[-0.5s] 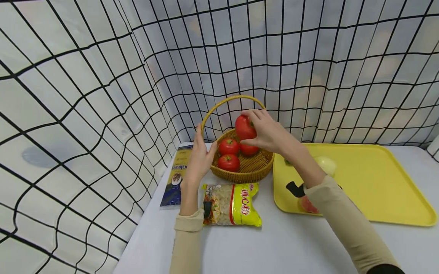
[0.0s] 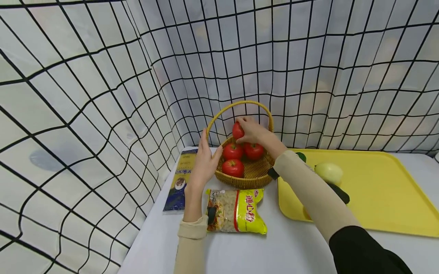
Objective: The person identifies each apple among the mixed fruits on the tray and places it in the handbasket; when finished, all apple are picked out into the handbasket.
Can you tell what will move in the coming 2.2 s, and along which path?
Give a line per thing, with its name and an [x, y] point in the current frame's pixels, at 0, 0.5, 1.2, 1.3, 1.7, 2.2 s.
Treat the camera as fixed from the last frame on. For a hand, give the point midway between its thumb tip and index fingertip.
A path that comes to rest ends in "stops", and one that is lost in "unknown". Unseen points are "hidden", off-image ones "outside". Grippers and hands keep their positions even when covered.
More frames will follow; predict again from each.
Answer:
red apple: [239, 131] [242, 137] [247, 145] [246, 146] [248, 146] [251, 146]
right hand: [227, 131] [230, 137] [236, 144] stops

